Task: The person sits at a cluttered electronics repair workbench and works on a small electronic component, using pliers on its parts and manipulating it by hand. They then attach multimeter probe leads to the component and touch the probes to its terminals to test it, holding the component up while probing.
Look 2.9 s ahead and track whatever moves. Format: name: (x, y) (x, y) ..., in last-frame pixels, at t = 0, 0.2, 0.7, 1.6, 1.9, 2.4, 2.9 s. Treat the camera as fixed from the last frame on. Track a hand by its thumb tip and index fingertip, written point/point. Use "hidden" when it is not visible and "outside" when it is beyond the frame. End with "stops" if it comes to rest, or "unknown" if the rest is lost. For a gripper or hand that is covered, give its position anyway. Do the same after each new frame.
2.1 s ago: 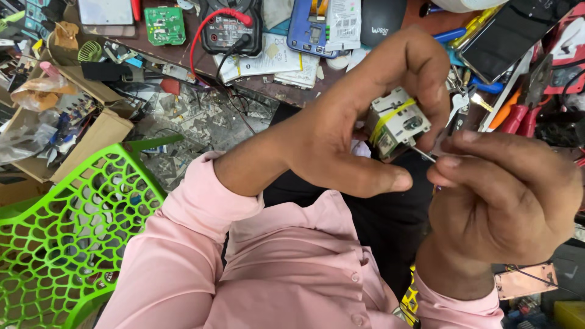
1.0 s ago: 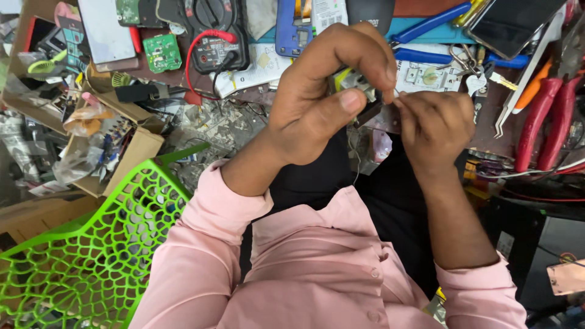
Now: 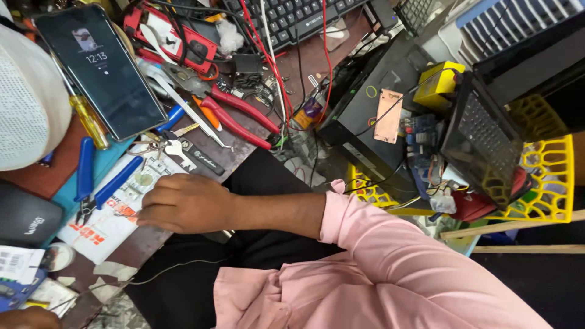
thin bent metal pin: (124, 216) (123, 215) (128, 208) (135, 196) (136, 193) hidden hidden
left hand: (14, 315)/(16, 292) (11, 325)/(10, 304) outside outside outside outside outside/(13, 319)
right hand: (146, 226)/(144, 216) (143, 224)/(140, 216) (161, 208)/(151, 196) (164, 193)/(155, 194) (169, 192)/(160, 193) (169, 191)/(160, 191) (154, 203)/(146, 199)

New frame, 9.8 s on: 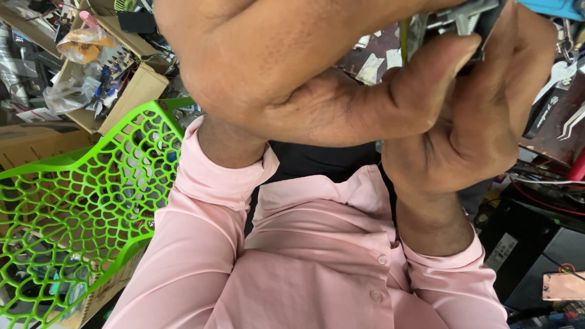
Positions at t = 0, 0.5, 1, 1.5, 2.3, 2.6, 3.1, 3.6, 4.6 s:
metal switch body with yellow band: (448, 26) (465, 46) (472, 24) outside outside outside (543, 14) (542, 30) (557, 68)
metal cover plate with plastic shaft: hidden hidden hidden (531, 51) (503, 52) (571, 65) (517, 65) (516, 68) (548, 94)
right hand: (413, 65)/(489, 9) (410, 69)/(496, 10) (423, 63)/(508, 3) (552, 43)/outside (506, 73)/(525, 56) (541, 88)/(567, 71) (482, 96)/(543, 74) (491, 97)/(538, 76) (502, 119)/(536, 106)

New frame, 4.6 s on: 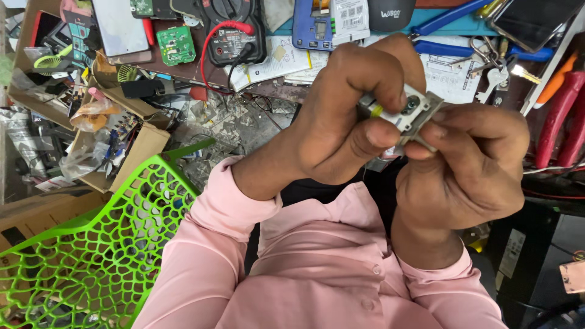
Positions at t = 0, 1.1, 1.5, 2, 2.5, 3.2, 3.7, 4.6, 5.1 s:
metal switch body with yellow band: (399, 110) (413, 128) (415, 130) (407, 130) (411, 125) (409, 129) (410, 124) (418, 130) (421, 133)
metal cover plate with plastic shaft: (421, 120) (429, 144) (431, 147) (426, 149) (423, 150) (423, 155) (424, 151) (425, 152) (428, 157)
left hand: (384, 145)/(393, 94) (394, 158)/(406, 118) (395, 169)/(410, 135) (397, 172)/(405, 144) (395, 154)/(404, 133) (384, 153)/(400, 124) (383, 147)/(401, 125) (392, 148)/(397, 139) (395, 153)/(408, 136)
right hand: (405, 139)/(428, 126) (415, 148)/(432, 144) (416, 146)/(432, 149) (423, 145)/(428, 150) (425, 145)/(429, 151) (423, 158)/(429, 158) (410, 161)/(428, 150) (409, 169)/(429, 155) (416, 164)/(431, 159)

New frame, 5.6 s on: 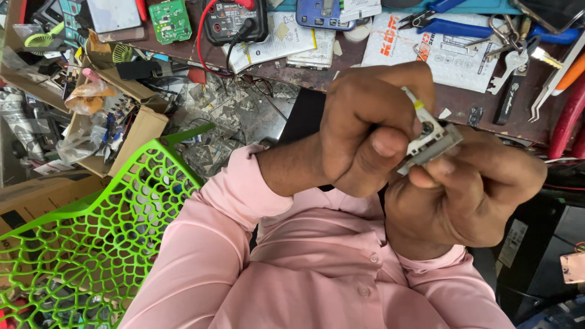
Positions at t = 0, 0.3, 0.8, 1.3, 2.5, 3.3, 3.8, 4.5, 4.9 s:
metal switch body with yellow band: (424, 124) (418, 124) (412, 119) (409, 116) (412, 115) (414, 102) (413, 77) (405, 62) (395, 71)
metal cover plate with plastic shaft: (431, 150) (426, 152) (421, 146) (419, 144) (420, 142) (424, 130) (471, 82) (448, 57) (438, 72)
left hand: (399, 149)/(413, 138) (384, 153)/(405, 136) (380, 146)/(398, 122) (378, 144)/(399, 117) (387, 148)/(391, 132) (384, 130)/(396, 110) (451, 84)/(434, 54) (426, 35)/(414, 48) (427, 57)/(401, 34)
right hand: (418, 164)/(439, 150) (417, 158)/(435, 151) (405, 161)/(426, 149) (403, 149)/(424, 149) (416, 145)/(429, 145) (414, 146)/(438, 123) (471, 102)/(455, 99) (467, 96)/(456, 74) (451, 105)/(438, 88)

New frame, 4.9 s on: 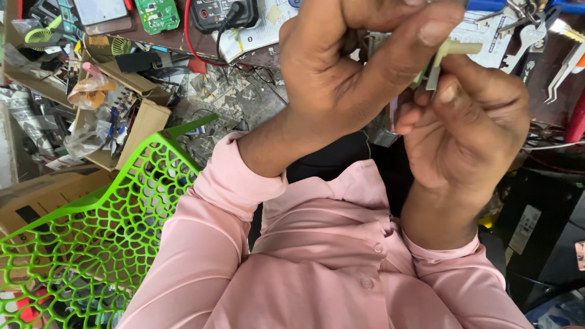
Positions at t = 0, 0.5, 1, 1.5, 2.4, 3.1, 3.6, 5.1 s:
metal switch body with yellow band: (393, 50) (419, 46) (411, 55) (411, 51) (394, 64) (406, 55) (399, 61) (410, 95)
metal cover plate with plastic shaft: (442, 50) (444, 56) (441, 71) (442, 59) (421, 72) (436, 64) (422, 70) (444, 105)
left hand: (428, 32)/(399, 7) (428, 48)/(410, 26) (432, 62)/(424, 34) (438, 61)/(417, 34) (413, 56)/(401, 33) (428, 51)/(412, 35) (411, 57)/(403, 33) (433, 104)/(419, 68)
right hand: (458, 87)/(443, 69) (440, 98)/(442, 76) (435, 101)/(457, 76) (444, 73)/(443, 92) (439, 91)/(454, 73) (442, 89)/(454, 104) (445, 106)/(424, 121) (438, 134)/(439, 125)

